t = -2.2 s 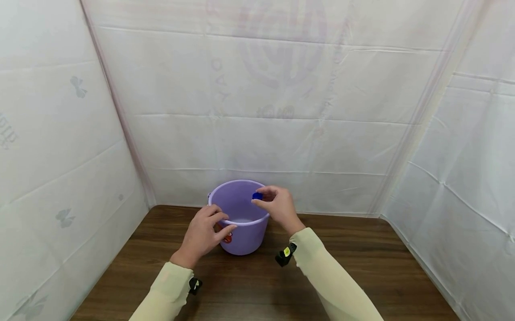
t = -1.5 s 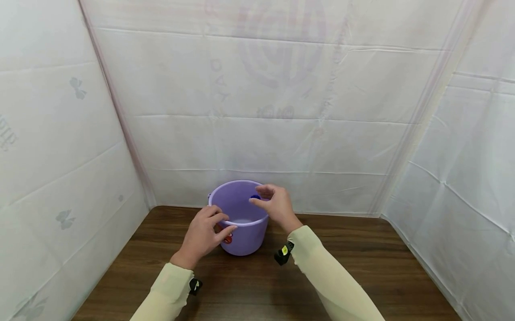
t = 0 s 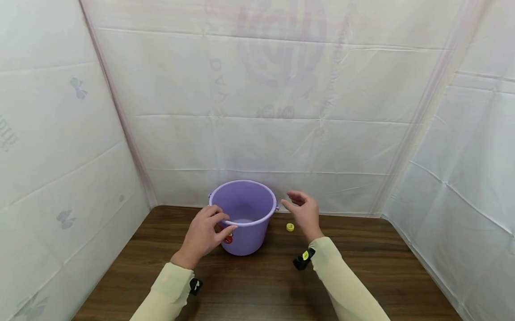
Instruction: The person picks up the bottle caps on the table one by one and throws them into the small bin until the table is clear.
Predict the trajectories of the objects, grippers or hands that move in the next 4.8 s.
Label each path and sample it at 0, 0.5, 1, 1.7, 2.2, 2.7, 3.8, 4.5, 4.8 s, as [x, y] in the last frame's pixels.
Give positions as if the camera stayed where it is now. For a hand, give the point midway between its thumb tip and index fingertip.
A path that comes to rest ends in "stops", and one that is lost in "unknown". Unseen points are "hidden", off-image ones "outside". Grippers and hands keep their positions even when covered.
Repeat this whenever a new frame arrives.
right hand: [278, 198] [282, 208] [282, 218] [283, 226] [282, 226] [282, 227] [283, 229] [285, 236] [285, 237]

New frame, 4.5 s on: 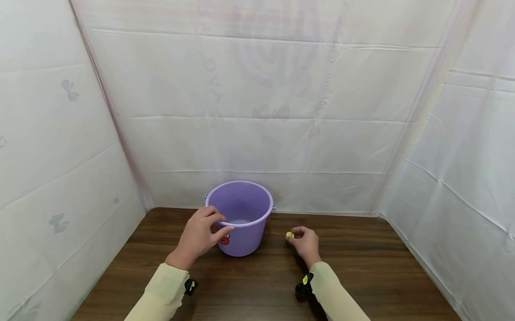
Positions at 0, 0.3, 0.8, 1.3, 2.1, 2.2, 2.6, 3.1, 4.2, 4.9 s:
yellow bottle cap: [290, 235] [290, 237] [287, 237] [285, 238] [281, 221] [280, 218] [274, 210] [262, 202] [255, 197] [254, 197]
right hand: [283, 236] [283, 238] [281, 237] [278, 238] [273, 222] [272, 219] [266, 211] [253, 202] [247, 197] [246, 197]

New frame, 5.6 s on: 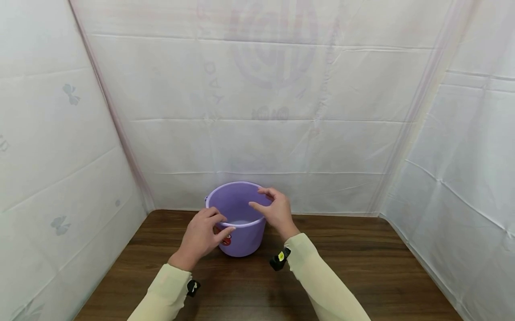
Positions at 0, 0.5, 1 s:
right hand: [247, 199] [260, 201] [273, 207]

